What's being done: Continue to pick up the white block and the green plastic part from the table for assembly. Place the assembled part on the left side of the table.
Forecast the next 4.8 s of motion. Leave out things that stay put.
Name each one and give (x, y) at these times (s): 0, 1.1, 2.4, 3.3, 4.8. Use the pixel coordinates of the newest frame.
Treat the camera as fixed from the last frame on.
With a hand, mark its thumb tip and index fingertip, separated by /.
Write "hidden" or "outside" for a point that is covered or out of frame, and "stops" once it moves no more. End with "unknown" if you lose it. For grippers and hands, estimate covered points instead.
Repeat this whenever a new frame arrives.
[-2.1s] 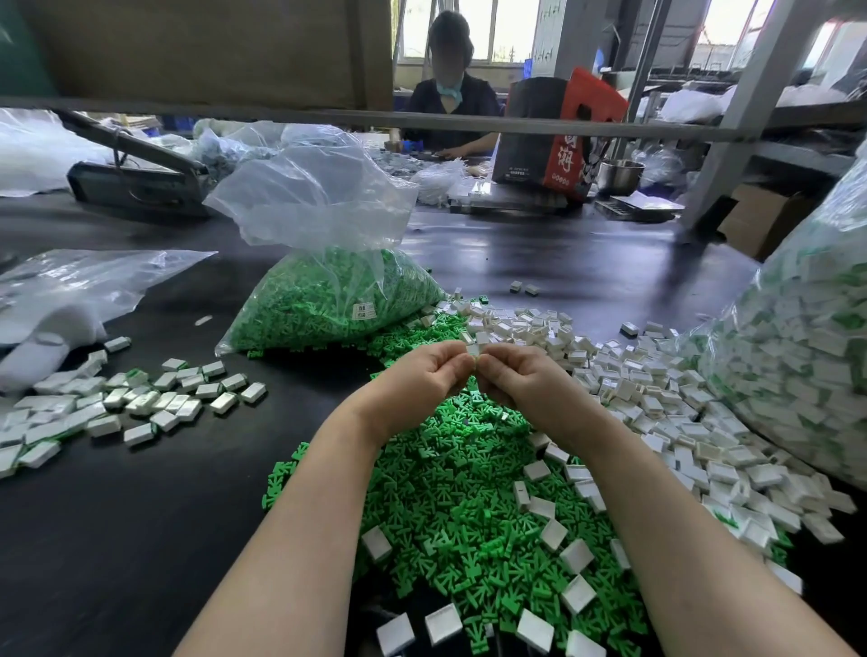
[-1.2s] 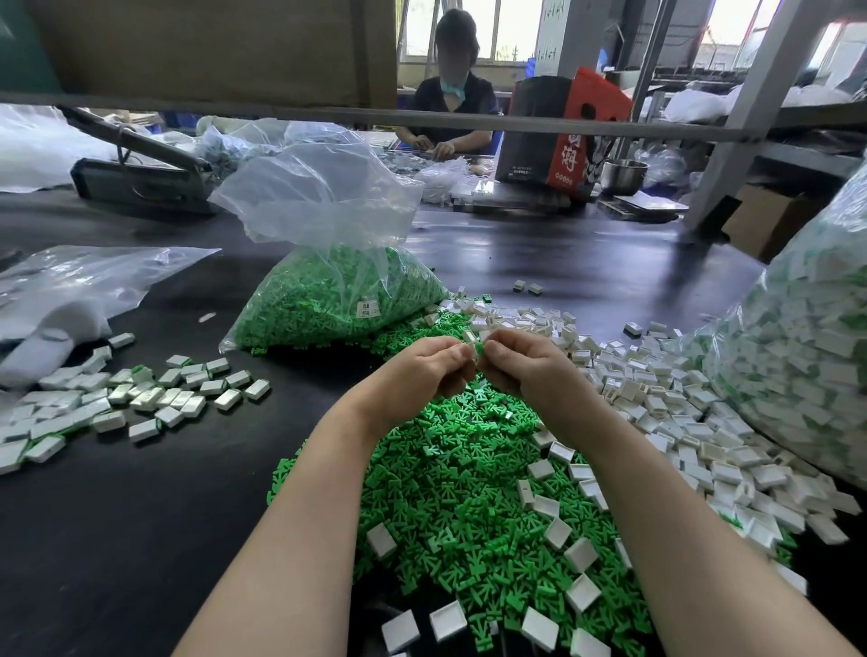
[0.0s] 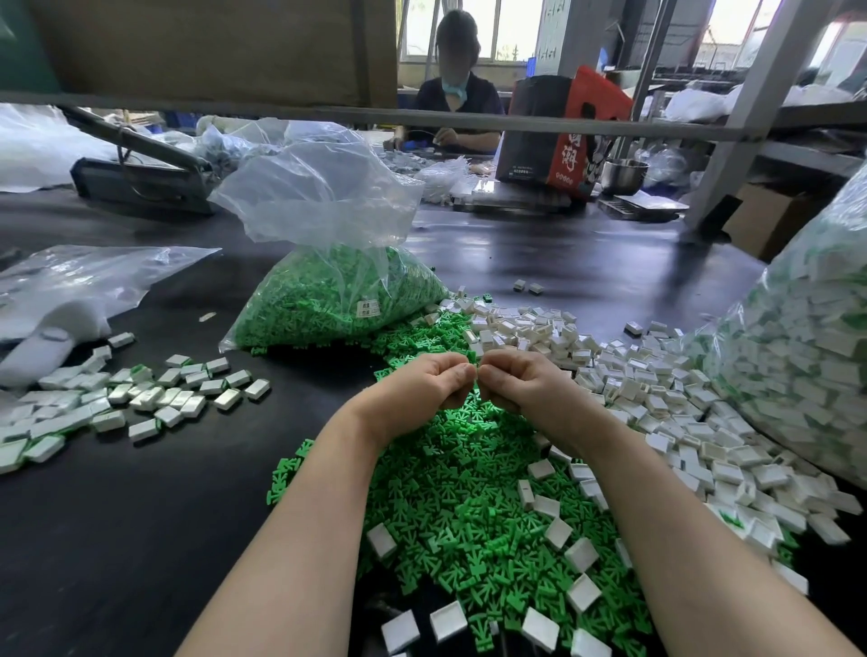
white rectangular plastic block: (475, 368) (473, 335) hidden hidden (268, 384)
left hand: (474, 368)/(468, 392) (473, 338)/(489, 350) (494, 341)/(486, 344) (486, 339)/(485, 346) (422, 348)/(422, 356)
right hand: (472, 373)/(476, 393) (508, 318)/(494, 376) (489, 328)/(449, 337) (484, 322)/(453, 361) (550, 373)/(538, 352)

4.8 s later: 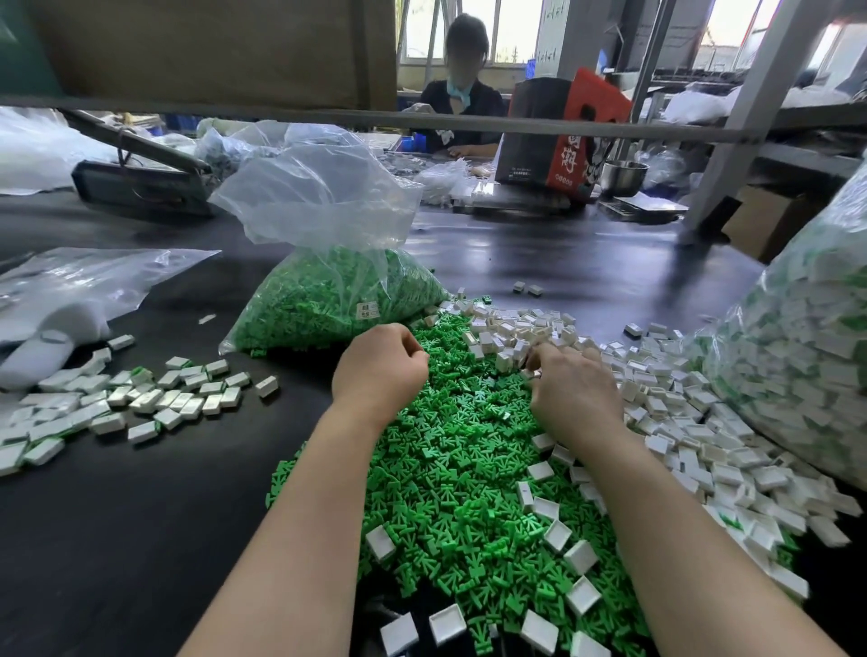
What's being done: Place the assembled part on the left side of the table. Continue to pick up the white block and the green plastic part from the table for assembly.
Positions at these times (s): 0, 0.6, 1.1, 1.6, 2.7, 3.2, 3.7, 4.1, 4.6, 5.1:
white rectangular plastic block: hidden hidden (484, 351) (472, 340) (482, 332) (486, 335) (480, 330) (479, 332) (480, 346) (476, 342)
small green plastic clip: hidden hidden hidden hidden hidden (502, 328) (497, 329) (489, 331) (486, 350) (481, 346)
left hand: (421, 350)/(422, 358) (472, 392)/(469, 379) (491, 364)/(481, 343) (484, 354)/(470, 340) (485, 334)/(479, 332) (490, 334)/(482, 334) (480, 335)/(476, 333) (482, 335)/(478, 335) (477, 345)/(476, 343) (474, 345)/(475, 375)
right hand: (550, 375)/(537, 354) (515, 360)/(520, 357) (499, 361)/(498, 361) (483, 391)/(486, 391) (509, 323)/(512, 323) (505, 323)/(505, 325) (503, 329)/(491, 319) (490, 337)/(494, 329) (484, 351)/(488, 361) (485, 351)/(487, 374)

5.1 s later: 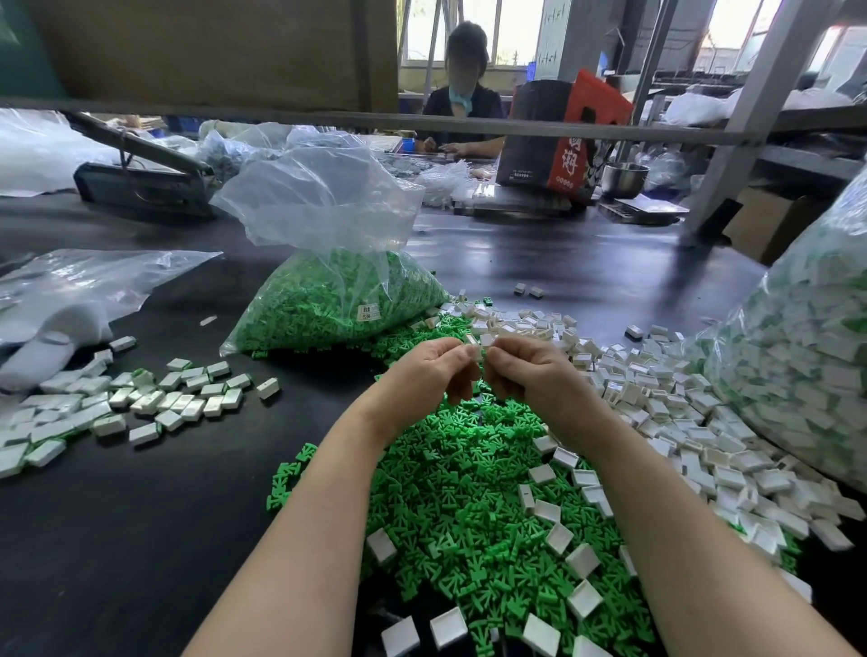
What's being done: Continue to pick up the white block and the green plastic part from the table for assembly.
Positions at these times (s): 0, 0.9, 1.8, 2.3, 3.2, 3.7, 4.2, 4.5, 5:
white rectangular plastic block: (477, 344) (480, 355) (478, 353) (473, 342) (475, 354) (473, 381) (475, 376) (475, 373) (472, 360)
left hand: (475, 347)/(476, 376) (476, 361)/(478, 382) (477, 361)/(468, 387) (473, 347)/(469, 372) (472, 362)/(466, 384) (469, 378)/(461, 401) (472, 373)/(462, 403) (469, 370)/(469, 396) (466, 363)/(470, 362)
right hand: (486, 353)/(489, 376) (480, 369)/(483, 388) (478, 366)/(482, 386) (491, 349)/(499, 371) (474, 368)/(479, 382) (472, 382)/(480, 399) (472, 380)/(478, 397) (474, 377)/(480, 394) (474, 359)/(474, 382)

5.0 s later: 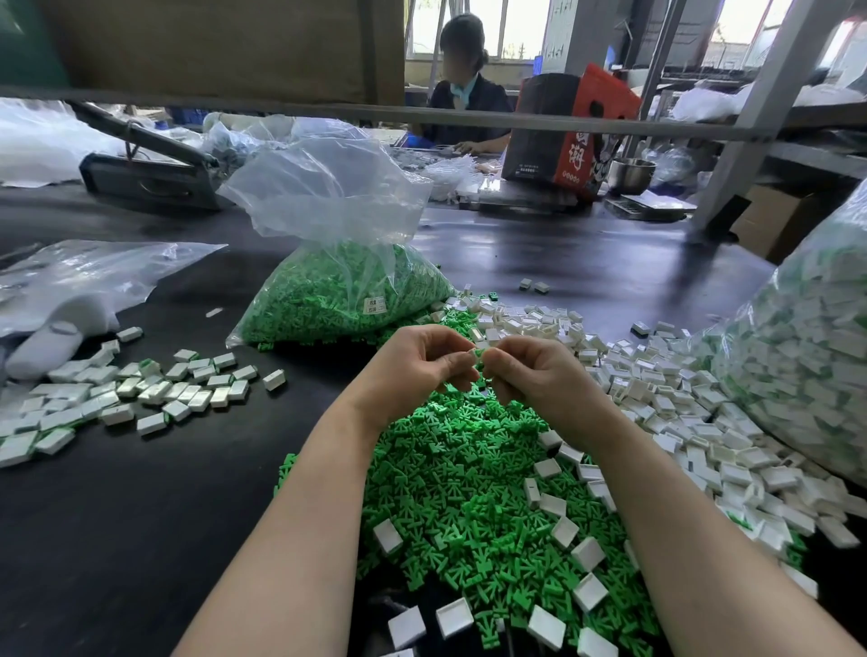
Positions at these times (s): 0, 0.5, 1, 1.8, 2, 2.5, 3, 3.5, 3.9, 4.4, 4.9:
small green plastic clip: (484, 351) (494, 347) (493, 354) (498, 357) (498, 358) (501, 360) (497, 357) (486, 354) (483, 354) (485, 348) (486, 367)
left hand: (472, 357)/(476, 356) (486, 354)/(489, 342) (485, 359)/(491, 345) (489, 364)/(494, 351) (490, 365)/(495, 352) (493, 368)/(500, 355) (492, 365)/(499, 360) (478, 352)/(480, 364) (477, 351)/(474, 378) (480, 344)/(469, 371) (477, 362)/(461, 382)
right hand: (481, 352)/(481, 375) (504, 319)/(463, 379) (497, 335)/(475, 374) (501, 325)/(473, 387) (498, 328)/(476, 380) (496, 334)/(482, 373) (498, 326)/(479, 384) (488, 336)/(494, 375) (482, 343)/(490, 381) (489, 349)/(488, 380) (483, 373)/(504, 396)

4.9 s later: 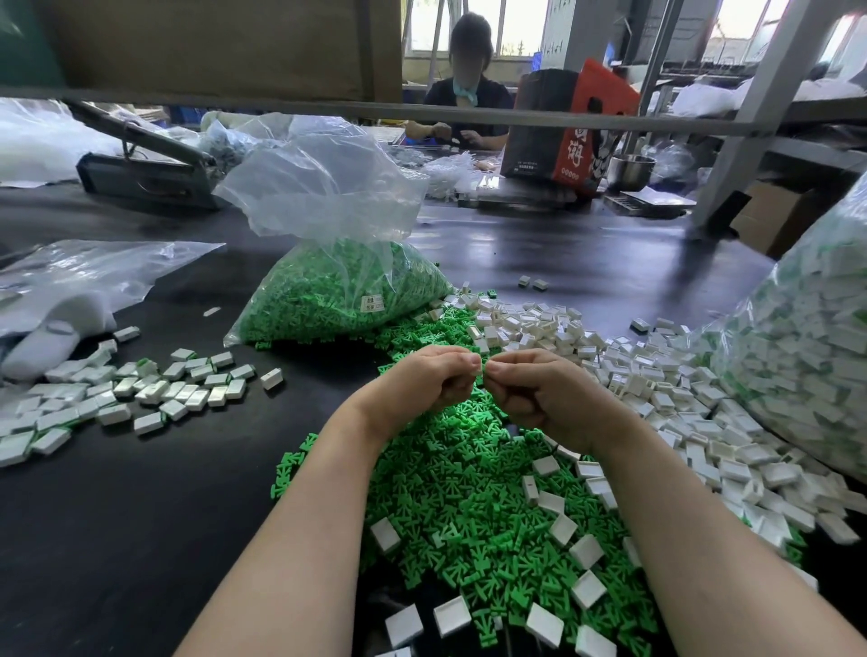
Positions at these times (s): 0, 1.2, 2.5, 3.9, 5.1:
white rectangular plastic block: (484, 360) hidden hidden (486, 348) (488, 342)
left hand: (474, 360)/(458, 379) (482, 377)/(462, 396) (484, 369)/(467, 394) (492, 354)/(487, 345) (486, 352)/(489, 356)
right hand: (481, 371)/(501, 393) (481, 384)/(484, 398) (489, 369)/(510, 392) (503, 319)/(470, 376) (490, 333)/(470, 372)

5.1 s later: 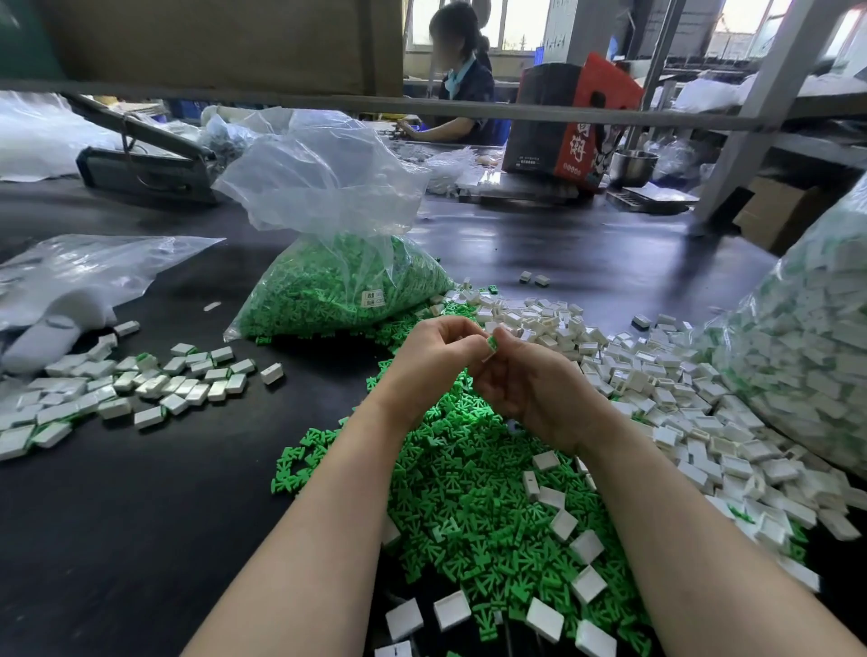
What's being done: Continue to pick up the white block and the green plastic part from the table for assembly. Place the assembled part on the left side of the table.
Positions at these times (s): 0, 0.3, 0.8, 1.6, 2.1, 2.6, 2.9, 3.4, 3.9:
white rectangular plastic block: (489, 337) hidden hidden hidden hidden hidden hidden (259, 375) (259, 375)
left hand: (487, 347)/(490, 352) (491, 345)/(485, 357) (494, 344)/(486, 356) (495, 342)/(483, 352) (401, 318)/(395, 331) (249, 370)/(242, 356) (272, 359)/(256, 345) (473, 354)/(476, 345) (471, 374)/(474, 361)
right hand: (491, 328)/(471, 367) (478, 340)/(469, 367) (481, 341)/(466, 364) (482, 336)/(462, 359) (493, 324)/(484, 359) (533, 322)/(524, 338) (531, 351)/(530, 344) (514, 366)/(517, 361) (563, 357)/(561, 350)

